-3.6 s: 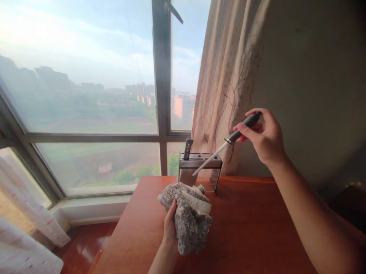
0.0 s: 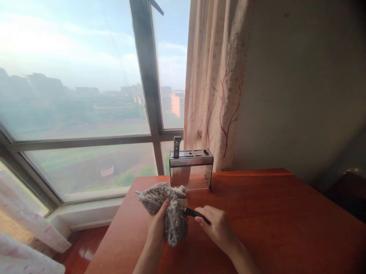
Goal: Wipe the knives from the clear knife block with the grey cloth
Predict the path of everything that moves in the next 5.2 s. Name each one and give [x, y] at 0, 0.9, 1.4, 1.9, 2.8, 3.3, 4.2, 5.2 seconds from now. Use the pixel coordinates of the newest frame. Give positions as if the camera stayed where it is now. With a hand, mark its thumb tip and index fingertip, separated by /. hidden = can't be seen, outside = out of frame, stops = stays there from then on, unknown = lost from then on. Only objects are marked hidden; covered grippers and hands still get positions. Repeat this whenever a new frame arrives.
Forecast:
grey fluffy cloth: [168, 208] [158, 207] [164, 216] [163, 217] [162, 217] [164, 213] [168, 206] [151, 205]
honing steel with black handle: [173, 206] [194, 203] [203, 201] [198, 199] [200, 203] [200, 202] [181, 202] [182, 205]
left hand: [170, 199]/[169, 196] [160, 196]/[159, 196] [163, 201]/[169, 202] unknown
right hand: [197, 220]/[194, 213] [222, 197]/[218, 198] [232, 191]/[227, 189] [227, 193]/[225, 190] [227, 191]/[224, 198] [226, 191]/[223, 197] [205, 211]/[204, 206] [207, 212]/[205, 210]

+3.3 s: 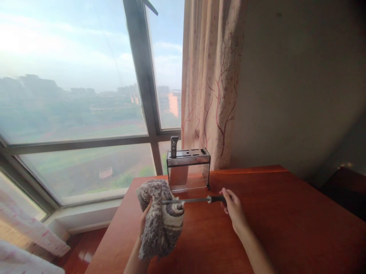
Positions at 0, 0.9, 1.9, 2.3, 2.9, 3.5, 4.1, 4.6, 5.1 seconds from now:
grey fluffy cloth: [163, 213] [166, 206] [149, 206] [161, 207] [154, 206] [146, 205] [153, 205] [168, 208] [153, 205]
honing steel with black handle: [198, 200] [179, 201] [180, 204] [177, 205] [174, 203] [182, 201] [176, 203] [169, 204] [174, 203]
right hand: [223, 189]/[221, 195] [203, 209]/[201, 204] [205, 210]/[202, 208] [203, 205]/[197, 211] [201, 213]/[197, 207] [209, 205]/[205, 200] [203, 211]/[199, 204] [194, 220]/[191, 209] [200, 213]/[197, 206]

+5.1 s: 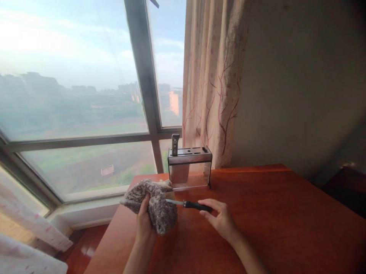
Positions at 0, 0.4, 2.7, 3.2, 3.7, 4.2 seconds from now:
grey fluffy cloth: [154, 202] [173, 206] hidden hidden [161, 205] [172, 209]
left hand: [152, 196]/[154, 191] [173, 199]/[173, 196] unknown
right hand: [201, 212]/[198, 204] [197, 215]/[194, 206] [197, 217]/[194, 207] [194, 221]/[190, 209] [198, 219]/[194, 207] [194, 221]/[190, 209]

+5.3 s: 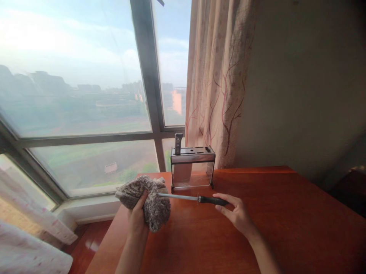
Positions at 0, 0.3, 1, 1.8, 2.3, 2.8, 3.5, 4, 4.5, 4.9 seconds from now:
grey fluffy cloth: [149, 199] [149, 200] [159, 201] [163, 202] [148, 199] [154, 200] [163, 201] [145, 198] [164, 201] [158, 201]
honing steel with black handle: [188, 198] [187, 198] [181, 201] [178, 199] [183, 199] [175, 200] [177, 199] [179, 199] [175, 200] [174, 200]
left hand: [148, 192]/[146, 188] [145, 191]/[151, 186] [155, 194]/[161, 188] [163, 194]/[165, 190] [145, 192]/[149, 184] unknown
right hand: [216, 206]/[213, 197] [215, 206]/[212, 197] [208, 209]/[204, 206] [205, 212]/[202, 203] [210, 207]/[208, 199] [198, 216]/[195, 206] [204, 211]/[200, 203] [208, 208]/[204, 201] [204, 213]/[200, 208] [202, 215]/[196, 213]

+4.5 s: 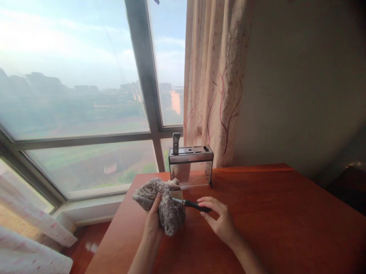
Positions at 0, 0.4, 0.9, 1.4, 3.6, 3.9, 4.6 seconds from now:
grey fluffy cloth: [164, 202] [157, 201] [149, 201] [158, 201] [181, 202] [190, 193] [219, 191]
honing steel with black handle: [174, 200] [174, 201] [180, 200] [177, 200] [169, 195] [169, 196] [205, 197]
right hand: [203, 213]/[199, 208] [201, 214]/[195, 212] [209, 206]/[204, 208] [205, 208]/[202, 202] [176, 239]/[176, 215] unknown

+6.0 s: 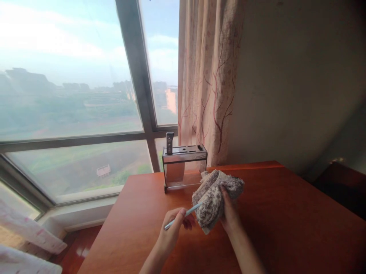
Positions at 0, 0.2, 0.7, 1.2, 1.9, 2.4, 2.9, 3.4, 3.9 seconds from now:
grey fluffy cloth: [215, 198] [214, 199] [209, 194] [214, 198] [212, 197] [208, 209] [209, 194] [214, 198] [213, 200]
honing steel with black handle: [203, 202] [200, 200] [193, 195] [199, 193] [200, 194] [203, 197] [200, 197] [207, 199] [203, 194]
left hand: [186, 209]/[194, 222] [182, 205]/[188, 219] [173, 201]/[179, 216] [181, 204]/[187, 218] [181, 205]/[185, 217] [174, 206]/[177, 220] [185, 211]/[190, 221] [190, 224]/[193, 206] [188, 210]/[193, 216]
right hand: [221, 187]/[220, 181] [217, 188]/[219, 183] [209, 192]/[213, 187] [210, 196]/[214, 198] [214, 192]/[217, 187] [217, 201]/[212, 198] [216, 192]/[211, 186] [220, 190]/[221, 186] [210, 198]/[214, 202]

